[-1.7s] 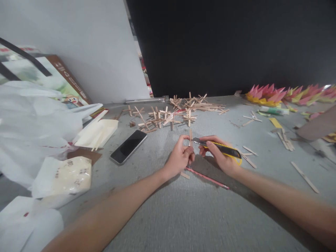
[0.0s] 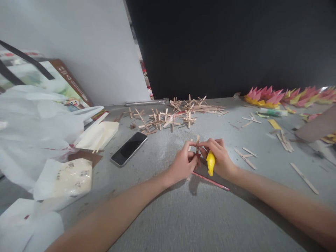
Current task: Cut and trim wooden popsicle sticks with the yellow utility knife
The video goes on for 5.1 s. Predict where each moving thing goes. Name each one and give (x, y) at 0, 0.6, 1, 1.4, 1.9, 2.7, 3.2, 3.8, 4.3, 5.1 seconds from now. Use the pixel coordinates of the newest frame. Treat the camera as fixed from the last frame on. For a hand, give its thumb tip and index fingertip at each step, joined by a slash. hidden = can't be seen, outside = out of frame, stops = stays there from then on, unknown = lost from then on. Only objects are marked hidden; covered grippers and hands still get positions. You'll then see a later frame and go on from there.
left hand: (201, 155)/(198, 149) (201, 157)/(199, 150) (200, 156)/(199, 150) (203, 156)/(199, 151) (201, 150)/(197, 150) (200, 154)/(199, 152) (201, 154)/(199, 152) (201, 154)/(199, 151) (202, 152)/(201, 151) (197, 148)/(194, 151)
right hand: (202, 150)/(197, 147) (202, 151)/(200, 150) (201, 151)/(199, 150) (201, 152)/(201, 153) (201, 149)/(201, 149) (201, 148)/(202, 147) (202, 147)/(201, 148) (202, 148)/(201, 149) (201, 149)/(202, 151) (202, 152)/(201, 153)

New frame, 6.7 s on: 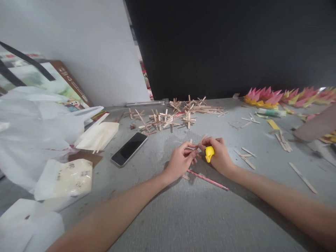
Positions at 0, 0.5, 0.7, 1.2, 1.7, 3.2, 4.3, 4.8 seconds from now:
yellow and black utility knife: (209, 153) (211, 152) (212, 151) (215, 156) (215, 155) (217, 158) (214, 155) (214, 156)
wooden popsicle stick: (198, 145) (198, 145) (198, 145) (197, 149) (197, 151) (190, 143) (197, 147) (197, 149)
left hand: (199, 151)/(196, 151) (199, 150)/(196, 151) (198, 148)/(195, 150) (199, 151)/(198, 150) (199, 152)/(198, 160) (192, 142)/(189, 147) (197, 147)/(196, 158) (198, 148)/(197, 159)
right hand: (200, 146)/(202, 148) (202, 144)/(205, 147) (202, 143)/(204, 144) (204, 146)/(203, 146) (204, 146)/(202, 146) (206, 153)/(202, 144) (201, 149)/(200, 150) (201, 149)/(201, 152)

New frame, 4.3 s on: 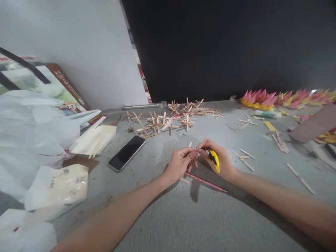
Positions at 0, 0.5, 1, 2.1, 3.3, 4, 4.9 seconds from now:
wooden popsicle stick: (196, 150) (196, 152) (189, 140) (191, 144) stops
left hand: (196, 150)/(196, 161) (197, 151)/(196, 162) (191, 146)/(191, 153) (191, 148)/(193, 155) (190, 148)/(191, 153) (190, 147)/(190, 153) (191, 147)/(191, 150)

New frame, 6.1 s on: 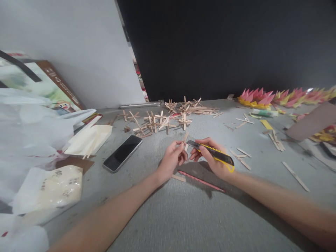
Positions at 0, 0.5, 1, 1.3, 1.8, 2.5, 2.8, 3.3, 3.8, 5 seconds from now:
yellow and black utility knife: (214, 153) (211, 150) (212, 152) (213, 151) (200, 153) (199, 157) (199, 157) (199, 157) (199, 157) (203, 153)
wooden popsicle stick: (185, 143) (190, 148) (191, 148) (191, 148) (175, 139) (171, 139) (173, 139) (177, 140) stops
short wooden popsicle stick piece: (186, 148) (186, 148) (186, 148) (186, 148) (186, 148) (181, 146) (176, 141) (178, 143) (180, 145) (197, 128)
left hand: (186, 143)/(185, 146) (191, 149)/(191, 152) (190, 149)/(189, 153) (189, 148)/(188, 152) (177, 141)/(175, 144) (173, 140)/(171, 145) (176, 142)/(174, 139) (178, 145)/(178, 140) (181, 148)/(181, 142) (177, 141)/(176, 145)
right hand: (200, 147)/(197, 144) (198, 145)/(198, 141) (198, 146)/(199, 145) (198, 145)/(199, 143) (207, 148)/(197, 144) (187, 145)/(186, 147) (181, 139)/(184, 146) (181, 142)/(185, 150) (184, 145)/(187, 153) (199, 139)/(206, 136)

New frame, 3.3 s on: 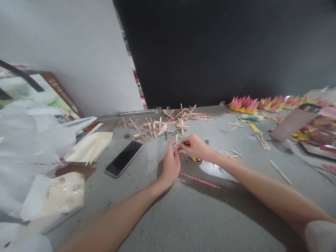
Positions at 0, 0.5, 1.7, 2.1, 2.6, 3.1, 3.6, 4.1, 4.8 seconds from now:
yellow and black utility knife: (198, 158) (198, 158) (201, 156) (205, 157) (198, 152) (200, 157) (214, 155) (210, 167) (208, 167)
wooden popsicle stick: (176, 143) (178, 145) (177, 144) (179, 143) (178, 144) (176, 143) (179, 142) (186, 146) (186, 146)
short wooden popsicle stick piece: (178, 146) (180, 148) (194, 132) stops
left hand: (178, 148)/(178, 144) (180, 151)/(180, 145) (177, 144)/(176, 148) (178, 145)/(178, 148) (179, 144)/(182, 151) (181, 146)/(178, 156) (184, 146)/(185, 154) (186, 151)/(187, 160) (187, 154)/(188, 161)
right hand: (181, 146)/(184, 152) (183, 148)/(187, 155) (196, 143)/(203, 139) (199, 149)/(199, 142) (193, 146)/(197, 152) (198, 147)/(192, 148) (199, 147)/(197, 144) (195, 157)/(191, 150) (193, 157)/(192, 153)

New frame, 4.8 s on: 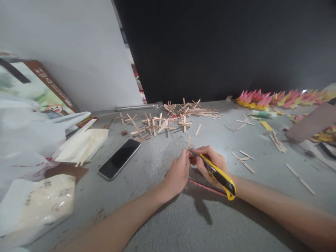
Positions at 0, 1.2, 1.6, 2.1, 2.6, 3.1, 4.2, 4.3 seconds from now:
yellow and black utility knife: (215, 172) (216, 165) (219, 163) (215, 172) (212, 178) (214, 174) (217, 168) (216, 169)
left hand: (190, 156)/(191, 163) (189, 158)/(190, 162) (187, 153)/(190, 161) (189, 158)/(192, 162) (191, 162)/(191, 162) (192, 161)/(192, 162) (187, 153)/(189, 160) (187, 154)/(190, 159)
right hand: (197, 159)/(196, 155) (196, 153)/(194, 154) (199, 150)/(197, 150) (197, 157)/(195, 154) (194, 161)/(193, 158) (195, 157)/(194, 156) (199, 154)/(196, 150) (197, 156)/(196, 151)

